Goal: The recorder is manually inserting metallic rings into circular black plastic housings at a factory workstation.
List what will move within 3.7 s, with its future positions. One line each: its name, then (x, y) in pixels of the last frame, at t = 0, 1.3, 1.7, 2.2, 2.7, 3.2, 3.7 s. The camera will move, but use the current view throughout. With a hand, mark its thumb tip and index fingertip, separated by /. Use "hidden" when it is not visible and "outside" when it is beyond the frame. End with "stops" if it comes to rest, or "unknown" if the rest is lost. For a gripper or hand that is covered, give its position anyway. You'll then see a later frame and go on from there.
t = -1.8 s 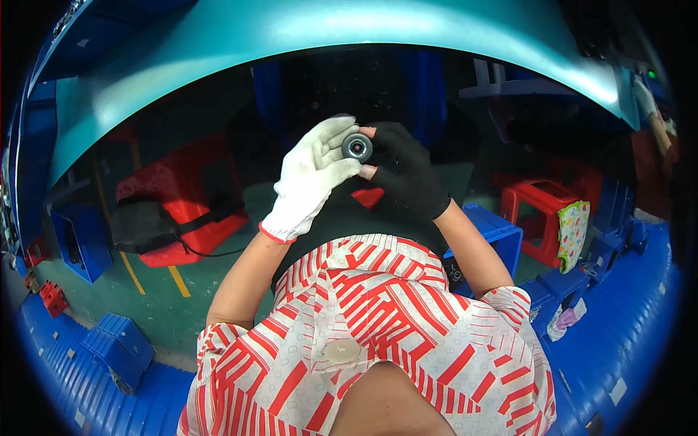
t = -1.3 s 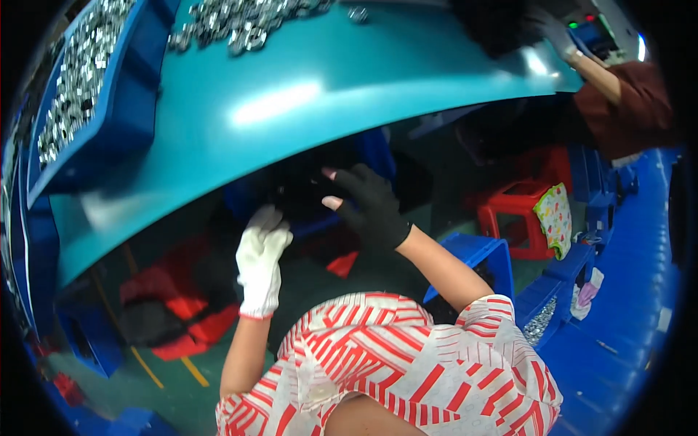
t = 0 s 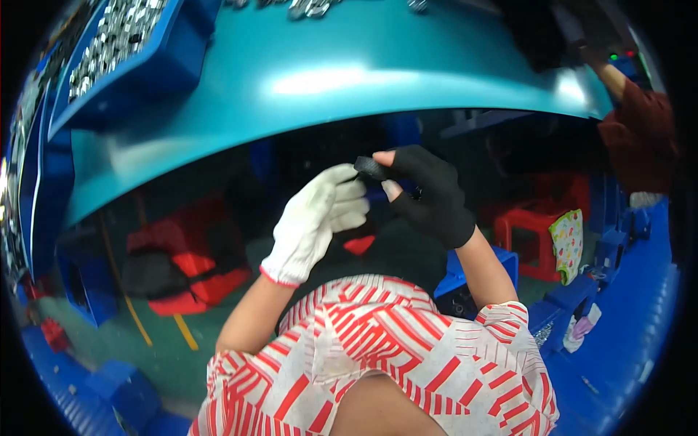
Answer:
black circular housing: (370, 169) (344, 204) (344, 205) (342, 206) (333, 196) (327, 187) (329, 196)
shiny metal ring insert: (418, 5) (418, 5) (418, 5) (418, 5) (421, 9) (417, 32) (417, 26)
left hand: (341, 187)/(351, 171) (333, 209)/(336, 192) (323, 205)/(339, 195) (328, 203)/(335, 187) (321, 194)/(329, 180) (311, 186)/(324, 170) (314, 196)/(323, 177)
right hand: (391, 184)/(381, 155) (353, 216)/(350, 194) (358, 203)/(351, 189) (355, 203)/(351, 190) (424, 13)/(422, 0) (421, 27)/(420, 20) (422, 21)/(422, 12)

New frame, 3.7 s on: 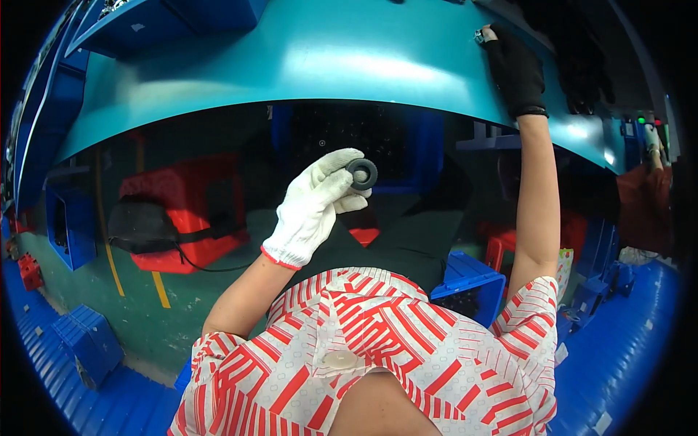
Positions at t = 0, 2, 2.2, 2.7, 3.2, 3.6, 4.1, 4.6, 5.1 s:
black circular housing: (361, 174) (359, 185) (358, 184) (365, 178) (357, 180) (354, 184) (358, 191) (353, 191) (363, 189)
shiny metal ring insert: (481, 36) hidden hidden (366, 182) (360, 181) (357, 185) (361, 190) stops
left hand: (348, 171)/(357, 154) (365, 198)/(357, 169) (365, 193)/(359, 165) (361, 185)/(358, 165) (363, 184)/(358, 165) (365, 191)/(361, 173) (369, 197)/(359, 165) (365, 197)/(356, 164) (372, 194)/(363, 165)
right hand: (488, 32)/(487, 24) (368, 197)/(369, 178) (365, 198)/(369, 180) (369, 191)/(372, 164) (368, 199)/(364, 171) (365, 202)/(364, 180) (360, 209)/(364, 180) (360, 212)/(359, 181) (364, 207)/(368, 178)

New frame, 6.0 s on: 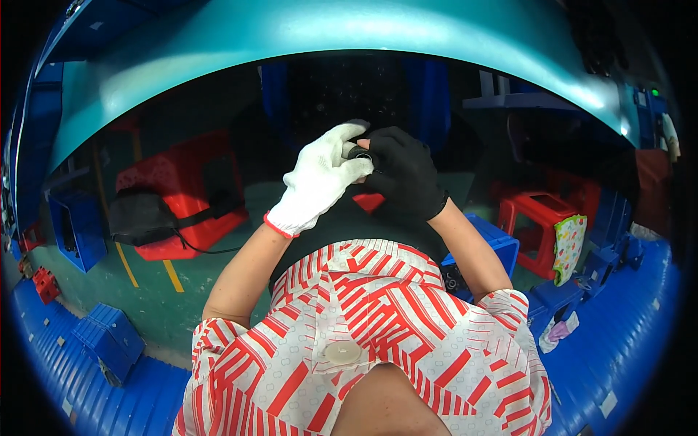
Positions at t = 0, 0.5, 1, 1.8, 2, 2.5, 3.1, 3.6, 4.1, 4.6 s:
black circular housing: (361, 156) (365, 153) (371, 144) (359, 144) (359, 149) (365, 138) hidden hidden hidden hidden
shiny metal ring insert: (363, 157) (366, 153) (371, 144) (359, 144) (359, 149) (365, 138) hidden hidden hidden hidden
black circular housing: hidden hidden hidden hidden hidden hidden hidden hidden (429, 91) (362, 136)
left hand: (369, 162)/(361, 129) (363, 158)/(359, 127) (357, 146)/(353, 129) (358, 155)/(353, 120) (361, 167)/(350, 116) (348, 156)/(335, 114) (342, 44)/(339, 2) (362, 42)/(365, 9) (365, 95)/(365, 71) (342, 133)/(352, 116)
right hand: (362, 176)/(363, 142) (367, 171)/(372, 139) (364, 165)/(375, 127) (370, 165)/(370, 135) (369, 170)/(370, 135) (368, 159)/(374, 124) (530, 19)/(536, 7) outside (427, 120)/(449, 76) (369, 162)/(379, 106)

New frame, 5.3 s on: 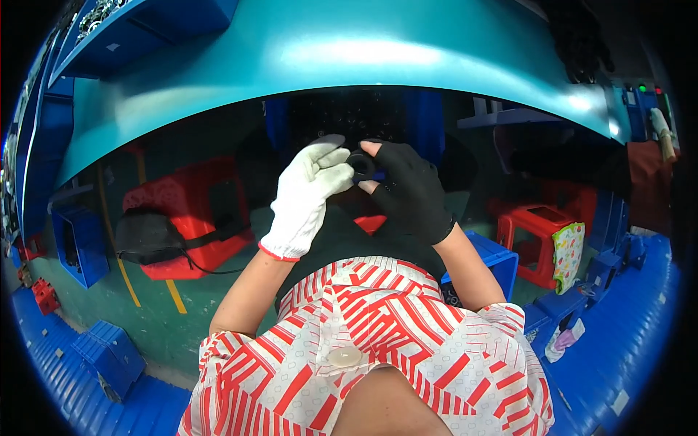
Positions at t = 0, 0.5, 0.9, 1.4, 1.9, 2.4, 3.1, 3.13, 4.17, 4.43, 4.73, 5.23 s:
black circular housing: (359, 167) (336, 183) (339, 179) (351, 164) (335, 155) (336, 155) (338, 147) (338, 147) (351, 161) (359, 167) (356, 164) (350, 171)
shiny metal ring insert: outside outside outside outside outside outside (418, 7) (414, 15) hidden hidden hidden hidden
left hand: (343, 164)/(343, 143) (347, 176)/(356, 146) (342, 163)/(354, 145) (339, 161)/(352, 147) (319, 152)/(332, 136) (320, 150)/(336, 142) (324, 156)/(330, 136) (325, 152)/(330, 132) (365, 173)/(356, 147) (364, 177)/(358, 155) (363, 173)/(355, 153) (357, 178)/(353, 155)
right hand: (369, 185)/(370, 143) (359, 195)/(363, 151) (358, 195)/(361, 155) (364, 184)/(360, 154) outside outside (412, 24)/(416, 6) (411, 32)/(413, 8) (360, 179)/(360, 156) (366, 178)/(367, 162) (365, 172)/(365, 160) (358, 184)/(358, 167)

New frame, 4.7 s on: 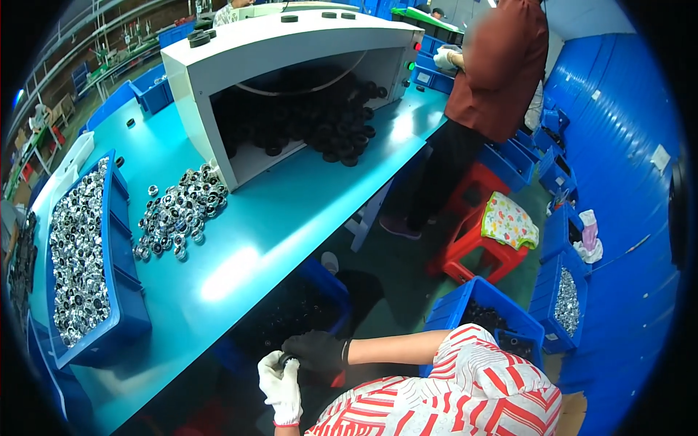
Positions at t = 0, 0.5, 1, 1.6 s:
black circular housing: (286, 360) (286, 366) (285, 344) (289, 361)
shiny metal ring insert: hidden hidden (285, 346) (287, 362)
left hand: (294, 362)/(280, 354) (292, 368)/(281, 356) (284, 352)/(276, 341) (292, 362)/(285, 353)
right hand: (295, 361)/(289, 353) (296, 371)/(288, 361) (293, 354)/(287, 337) (301, 368)/(283, 353)

